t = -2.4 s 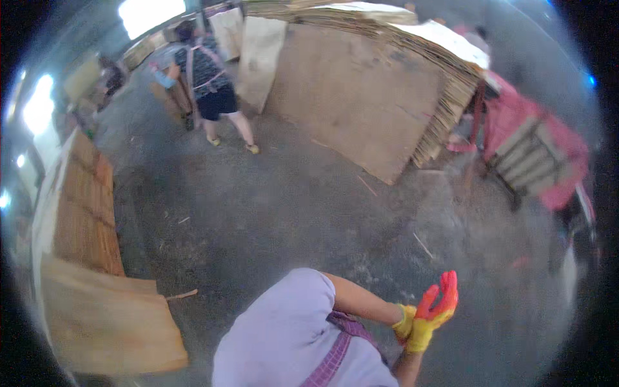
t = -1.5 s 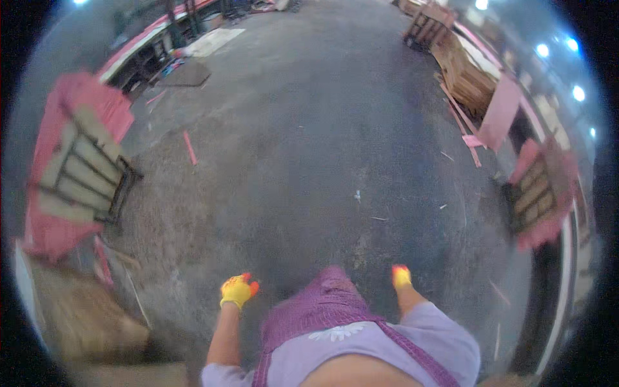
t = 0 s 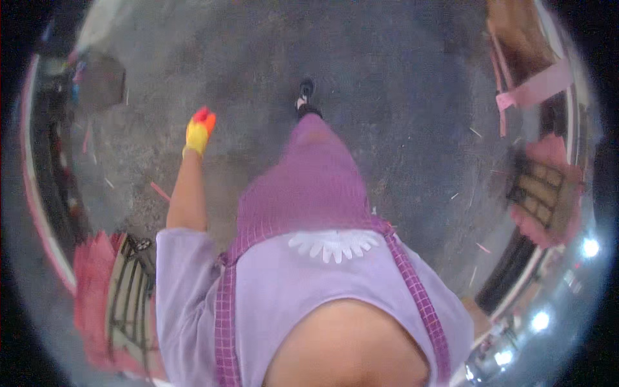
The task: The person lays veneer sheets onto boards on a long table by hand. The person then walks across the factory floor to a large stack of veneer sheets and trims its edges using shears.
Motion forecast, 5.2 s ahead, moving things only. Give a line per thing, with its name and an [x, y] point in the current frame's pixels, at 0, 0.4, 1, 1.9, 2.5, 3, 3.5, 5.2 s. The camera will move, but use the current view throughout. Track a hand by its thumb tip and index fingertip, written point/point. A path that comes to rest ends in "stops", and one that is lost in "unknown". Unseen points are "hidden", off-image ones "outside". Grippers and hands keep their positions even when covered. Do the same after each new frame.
left hand: [214, 116]/[208, 110] [206, 91]/[201, 91] outside outside unknown
right hand: [372, 228]/[373, 229] [378, 45]/[377, 46] [344, 2]/[348, 3] outside outside unknown

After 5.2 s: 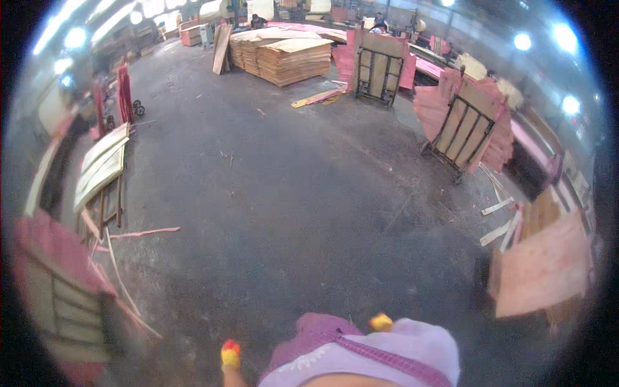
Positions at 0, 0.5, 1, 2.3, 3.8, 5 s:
left hand: [237, 345]/[233, 341] [216, 337]/[214, 337] [160, 223]/[161, 221] [142, 150]/[144, 150] [157, 109]/[157, 110] [162, 82]/[162, 84]
right hand: [372, 323]/[374, 321] [240, 208]/[243, 201] [290, 254]/[292, 254] [220, 163]/[222, 166] [202, 94]/[206, 96] [185, 61]/[187, 61]

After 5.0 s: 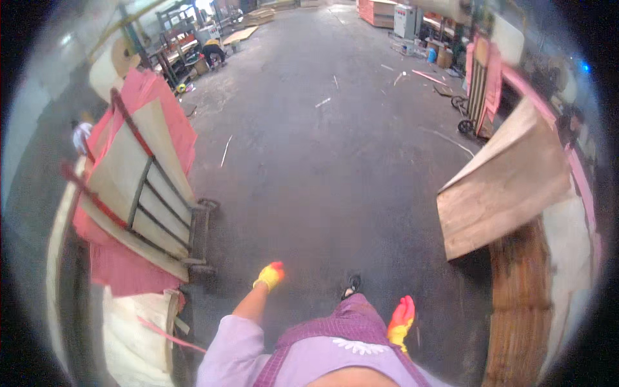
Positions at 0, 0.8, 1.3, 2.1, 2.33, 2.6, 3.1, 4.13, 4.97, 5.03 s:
left hand: [283, 273]/[283, 268] [276, 250]/[276, 252] [303, 124]/[301, 124] [306, 124]/[306, 128] [311, 78]/[310, 81] [313, 67]/[312, 68] [319, 85]/[319, 87] [323, 51]/[322, 53] [318, 34]/[318, 35] [320, 33]/[320, 34]
right hand: [403, 305]/[408, 297] [374, 154]/[378, 149] [408, 180]/[409, 179] [369, 89]/[370, 89] [390, 103]/[391, 104] [387, 96]/[388, 98] [365, 55]/[368, 56] [363, 48]/[363, 47] [358, 52]/[360, 53] [358, 50]/[359, 52]

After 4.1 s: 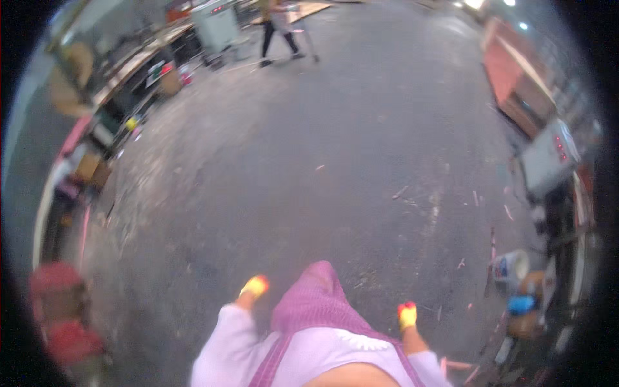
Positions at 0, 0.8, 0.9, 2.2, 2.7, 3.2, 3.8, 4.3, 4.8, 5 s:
left hand: [266, 286]/[265, 284] [375, 125]/[375, 125] [382, 122]/[383, 123] [446, 83]/[446, 84] [432, 87]/[432, 88] [463, 62]/[463, 63] [450, 65]/[449, 66] [462, 50]/[462, 50] [467, 51]/[466, 51] [462, 52]/[461, 53]
right hand: [400, 308]/[402, 309] [405, 272]/[407, 274] [410, 265]/[411, 267] [476, 157]/[476, 158] [493, 88]/[495, 91] [490, 117]/[490, 119] [494, 63]/[495, 65] [494, 79]/[495, 82] [496, 71]/[496, 72] [497, 57]/[497, 59]

